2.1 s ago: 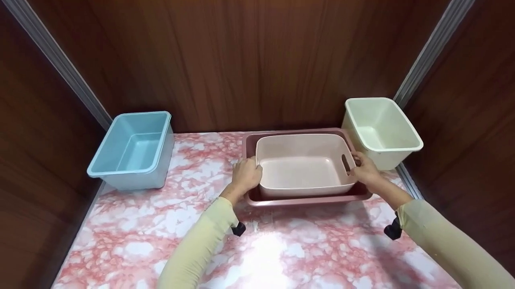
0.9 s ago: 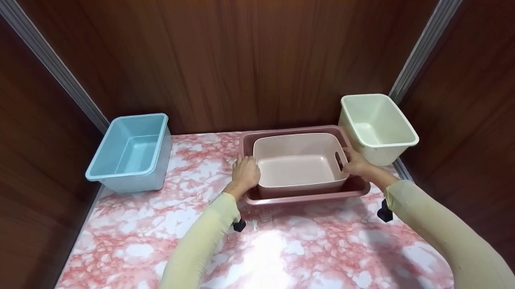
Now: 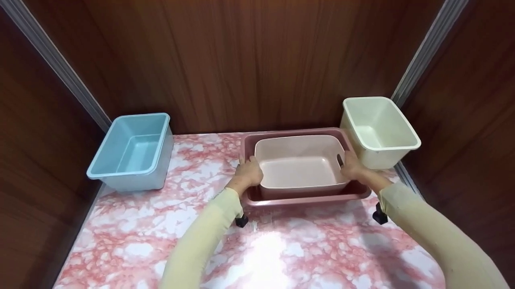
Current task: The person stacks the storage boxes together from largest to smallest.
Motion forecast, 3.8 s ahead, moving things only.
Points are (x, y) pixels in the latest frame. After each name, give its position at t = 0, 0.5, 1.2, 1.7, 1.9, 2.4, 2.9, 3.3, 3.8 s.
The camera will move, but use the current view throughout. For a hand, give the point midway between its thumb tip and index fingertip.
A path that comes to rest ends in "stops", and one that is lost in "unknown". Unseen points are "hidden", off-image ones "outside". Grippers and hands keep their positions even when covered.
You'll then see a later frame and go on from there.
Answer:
left hand: (259, 161) (259, 161) (260, 160) (260, 158) (256, 163) (228, 182) (186, 189) (160, 172) (157, 165)

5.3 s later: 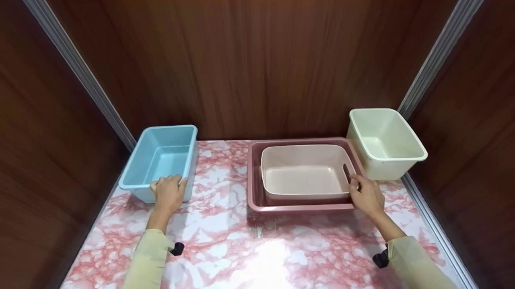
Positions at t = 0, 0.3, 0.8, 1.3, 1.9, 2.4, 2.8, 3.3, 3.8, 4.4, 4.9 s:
light blue plastic bin: (162, 163) (167, 164) (178, 166) (189, 168) (199, 168) (205, 169) (211, 170) (216, 171) stops
left hand: (189, 178) (195, 182) (205, 186) (216, 191) (227, 192) (234, 191) (242, 191) (248, 192) (251, 192) (252, 193) (252, 198)

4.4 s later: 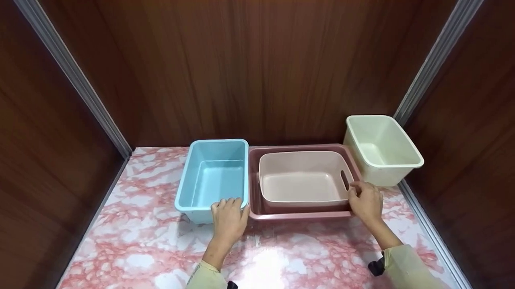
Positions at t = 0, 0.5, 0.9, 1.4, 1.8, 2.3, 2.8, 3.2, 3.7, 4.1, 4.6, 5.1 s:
light blue plastic bin: (214, 180) (214, 183) (214, 184) (213, 184) (214, 183) (214, 183) (214, 183) (213, 183) (213, 183) (214, 182) (213, 181) (203, 171)
left hand: (250, 201) (250, 206) (250, 208) (248, 206) (223, 209) (209, 213) (210, 211) (209, 210) (208, 211) (210, 210) (209, 211) (196, 204)
right hand: (355, 184) (346, 179) (310, 169) (270, 156) (256, 145) (247, 143) (250, 140) (243, 141) (245, 145) (245, 145) (245, 145) (243, 134)

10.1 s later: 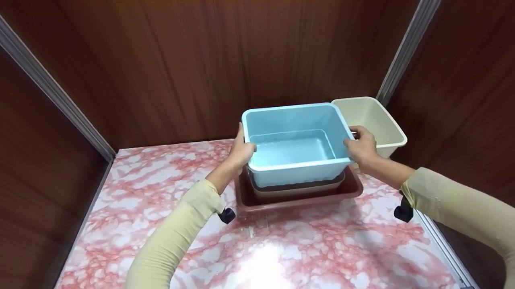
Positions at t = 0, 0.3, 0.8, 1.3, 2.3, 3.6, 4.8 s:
light blue plastic bin: (297, 145) (295, 147) (294, 150) (295, 152) (297, 154) (293, 159) (291, 163)
left hand: (251, 132) (249, 134) (249, 138) (250, 142) (254, 142) (254, 151) (252, 157)
right hand: (350, 132) (346, 134) (343, 137) (344, 141) (347, 141) (342, 149) (337, 155)

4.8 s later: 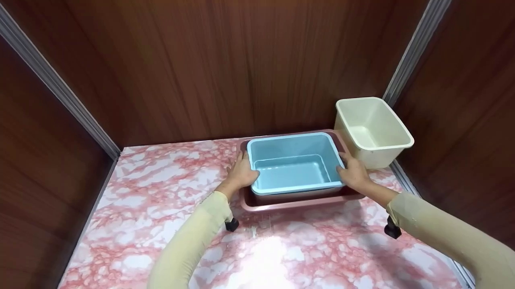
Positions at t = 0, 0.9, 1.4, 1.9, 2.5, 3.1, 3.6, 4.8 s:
right hand: (342, 156) (343, 157) (343, 157) (342, 157) (345, 157) (355, 157) (360, 157) (360, 142)

